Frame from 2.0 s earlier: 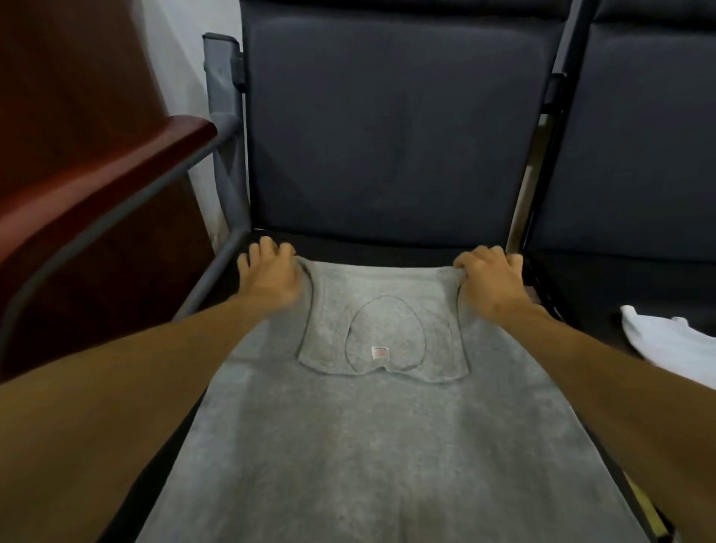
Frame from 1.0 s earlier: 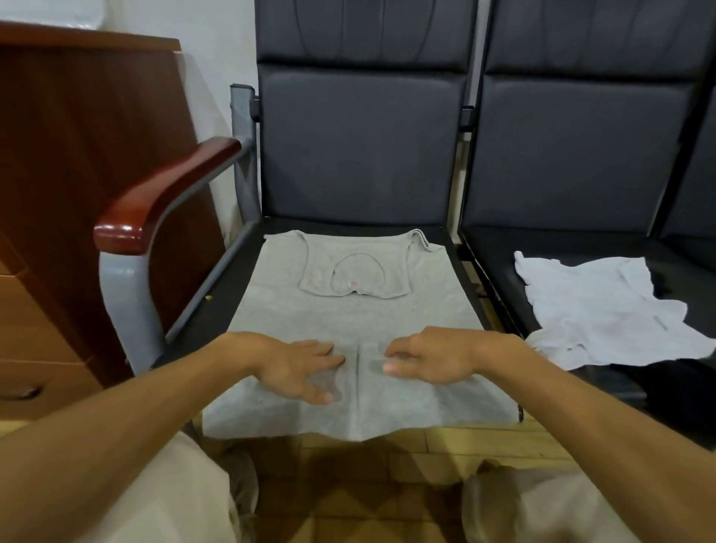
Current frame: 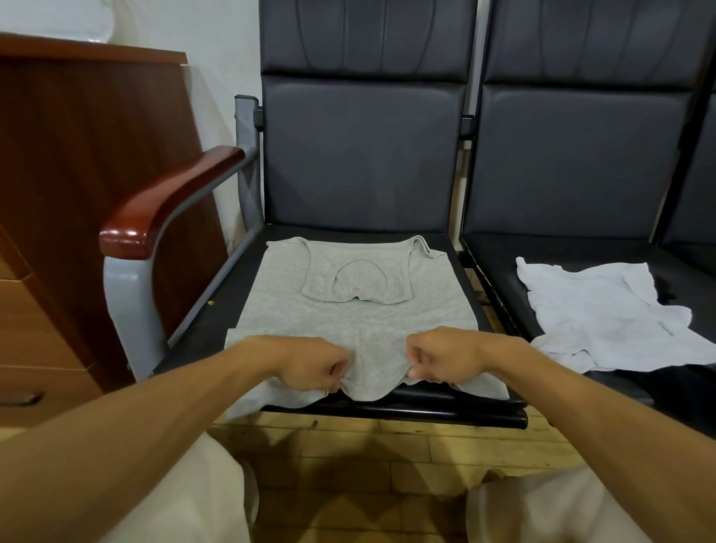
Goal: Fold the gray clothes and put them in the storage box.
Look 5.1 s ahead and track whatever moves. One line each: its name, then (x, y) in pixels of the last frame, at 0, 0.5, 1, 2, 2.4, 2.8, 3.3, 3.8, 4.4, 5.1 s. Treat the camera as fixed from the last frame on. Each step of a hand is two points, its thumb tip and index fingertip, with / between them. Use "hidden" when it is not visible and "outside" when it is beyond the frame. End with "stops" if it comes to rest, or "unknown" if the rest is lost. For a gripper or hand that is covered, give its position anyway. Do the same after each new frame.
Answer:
gray tank top: (360, 318) (361, 320) (359, 314) (353, 324) (360, 324) (352, 315) (358, 321) (353, 308) (348, 330) (382, 334)
left hand: (341, 381)/(337, 376) (327, 387)/(327, 378) (306, 334)/(294, 329) (257, 291)/(259, 296) (248, 240)/(251, 243) (270, 234)/(271, 241) (262, 264)/(264, 256) (302, 312)/(309, 289) (266, 309)/(261, 297) (302, 279)/(299, 277)
right hand: (407, 378)/(416, 371) (417, 361)/(417, 362) (421, 358)/(451, 353) (431, 348)/(468, 343) (426, 274)/(442, 286) (404, 262)/(412, 270) (435, 262)/(442, 258) (373, 332)/(373, 308) (368, 342)/(376, 336) (421, 315)/(423, 323)

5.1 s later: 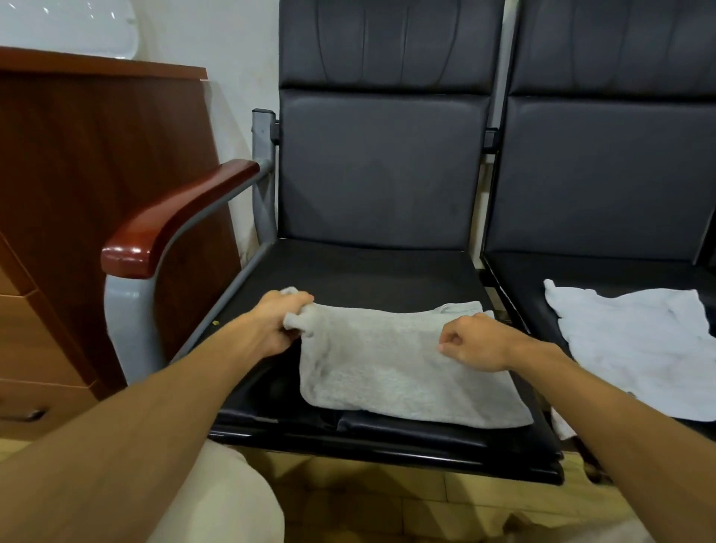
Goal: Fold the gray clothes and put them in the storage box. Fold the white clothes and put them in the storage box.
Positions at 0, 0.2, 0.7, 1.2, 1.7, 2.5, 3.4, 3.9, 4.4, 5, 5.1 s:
gray tank top: (397, 364) (419, 360) (439, 352) (435, 367) (352, 371) (314, 328) outside outside hidden hidden hidden
white tank top: (638, 347) (638, 347) (638, 347) (638, 347) (638, 347) (638, 347) (638, 347) (638, 347) (638, 347) (638, 347) (651, 355)
left hand: (312, 301)/(309, 299) (361, 281)/(362, 284) (506, 358)/(487, 357) (429, 379)/(427, 368) (298, 330)/(300, 324) (282, 286)/(275, 289) outside outside (118, 357)/(139, 363) (497, 344)/(510, 353) (521, 355)/(534, 359)
right hand: (441, 344)/(443, 352) (496, 329)/(486, 334) (528, 333)/(518, 328) (495, 343)/(498, 355) (411, 344)/(435, 358) (344, 292)/(341, 283) outside outside (240, 359)/(246, 357) (547, 354)/(562, 343) (555, 347)/(583, 335)

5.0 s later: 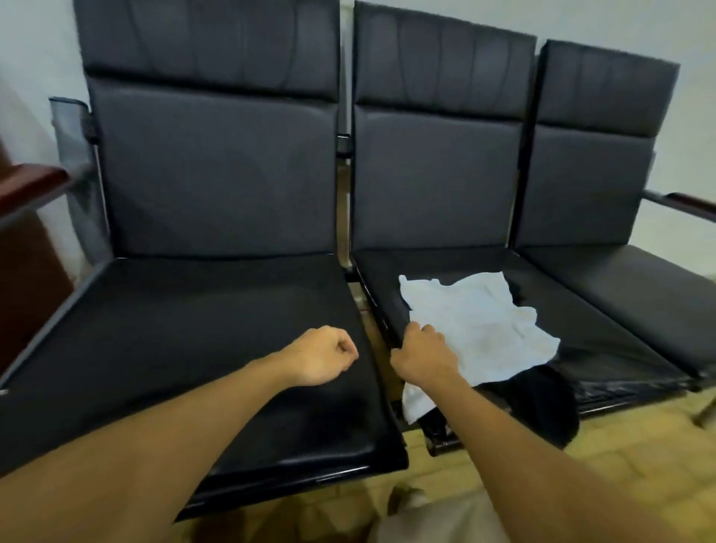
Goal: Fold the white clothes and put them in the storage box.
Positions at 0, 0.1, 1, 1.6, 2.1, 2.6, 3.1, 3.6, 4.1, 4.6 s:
white tank top: (479, 330) (476, 328) (453, 269) (222, 356) (246, 371) (251, 358) (232, 353) (231, 364) (243, 356) (235, 375)
left hand: (349, 352)/(361, 358) (373, 356)/(384, 357) (354, 306)/(368, 299) (192, 343)/(199, 342) (226, 342)/(233, 338) (201, 367)/(202, 365) (148, 323)/(164, 322) (107, 348)/(79, 333) (201, 371)/(190, 384) (121, 394)/(128, 402)
right hand: (394, 350)/(407, 336) (402, 341)/(424, 325) (488, 222)/(477, 226) (243, 247)/(241, 252) (205, 380)/(195, 321) (250, 308)/(244, 316) (272, 279)/(270, 285) (235, 380)/(252, 377) (275, 304)/(277, 325) (302, 312)/(306, 303)

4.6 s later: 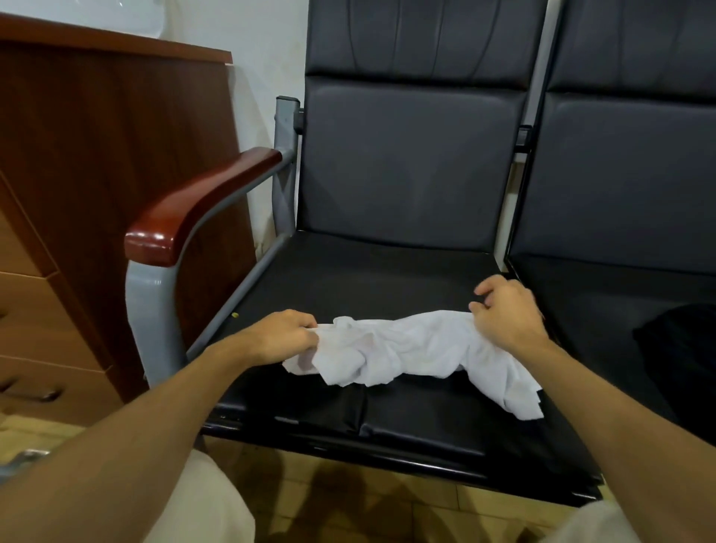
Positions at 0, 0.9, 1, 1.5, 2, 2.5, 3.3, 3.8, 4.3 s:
white tank top: (414, 347) (395, 342) (396, 363) (392, 402) (388, 404) (368, 391) (400, 403) (394, 415) (405, 410)
left hand: (312, 339)/(315, 348) (366, 300)/(353, 325) (375, 346)/(366, 372) (365, 314)/(366, 327) (402, 359)/(381, 365) (328, 331)/(337, 313) (291, 315)/(312, 287) (311, 354)/(287, 342) (324, 288)/(318, 280)
right hand: (472, 303)/(475, 295) (423, 285)/(402, 283) (417, 313)/(400, 316) (467, 370)/(476, 377) (445, 335)/(455, 332) (392, 362)/(407, 368) (483, 320)/(482, 317) (477, 385)/(488, 392) (507, 332)/(499, 329)

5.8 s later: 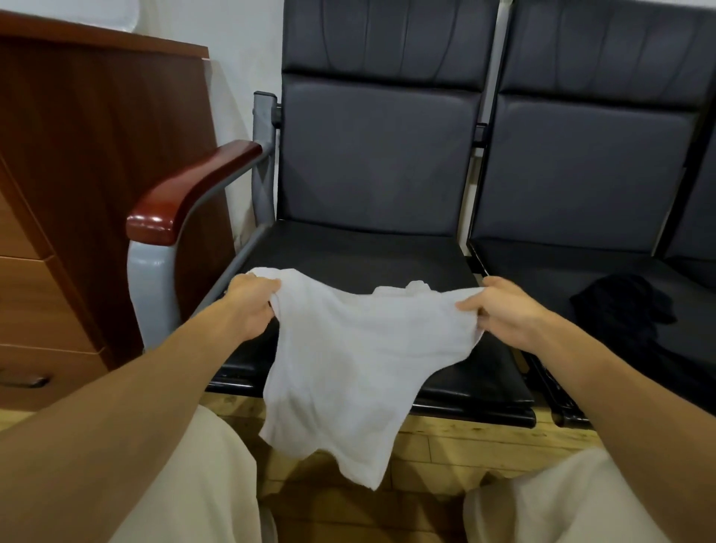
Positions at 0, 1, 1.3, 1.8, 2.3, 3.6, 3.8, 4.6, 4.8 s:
white tank top: (352, 364) (366, 352) (365, 366) (361, 362) (361, 371) (424, 200) (399, 335) (374, 359) (372, 333)
right hand: (454, 307)/(479, 278) (463, 284)/(462, 283) (449, 304)/(462, 306) (445, 339)/(441, 317) (443, 345)/(436, 347) outside (579, 71)/(558, 98) (482, 223)/(493, 233) (467, 202)/(473, 207)

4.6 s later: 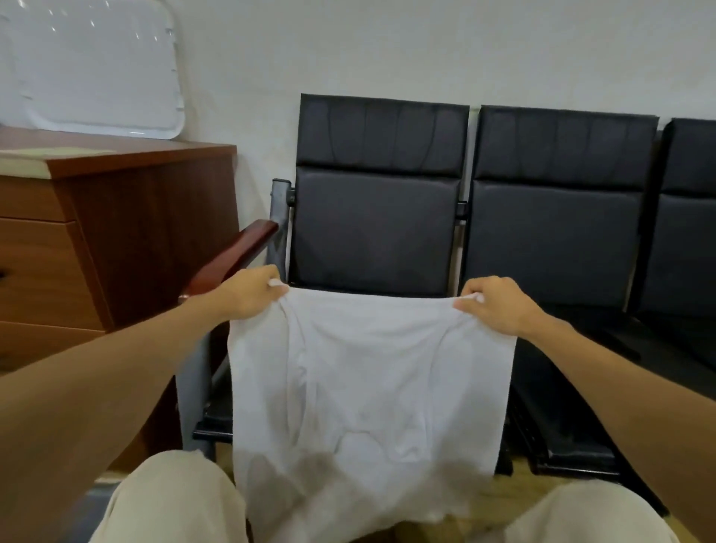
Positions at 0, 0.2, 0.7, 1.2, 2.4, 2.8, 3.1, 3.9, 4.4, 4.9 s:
white tank top: (371, 414) (370, 391) (365, 361) (363, 381) (362, 373) (366, 360) (361, 359) (363, 353) (364, 357) (370, 378)
left hand: (286, 285)/(273, 293) (296, 271)/(285, 279) (312, 266)/(307, 266) (325, 345)/(334, 338) (348, 403)/(342, 405) (326, 377)/(323, 373) (281, 370)/(280, 376) (255, 362)/(257, 371) (280, 355)/(290, 357) (283, 321)/(279, 320)
right hand: (454, 302)/(462, 310) (444, 281)/(450, 284) (421, 278)/(421, 274) (413, 342)/(404, 339) (418, 408)/(415, 417) (413, 375)/(427, 385) (445, 365)/(443, 369) (467, 343)/(471, 349) (468, 345)/(461, 347) (468, 343)/(462, 346)

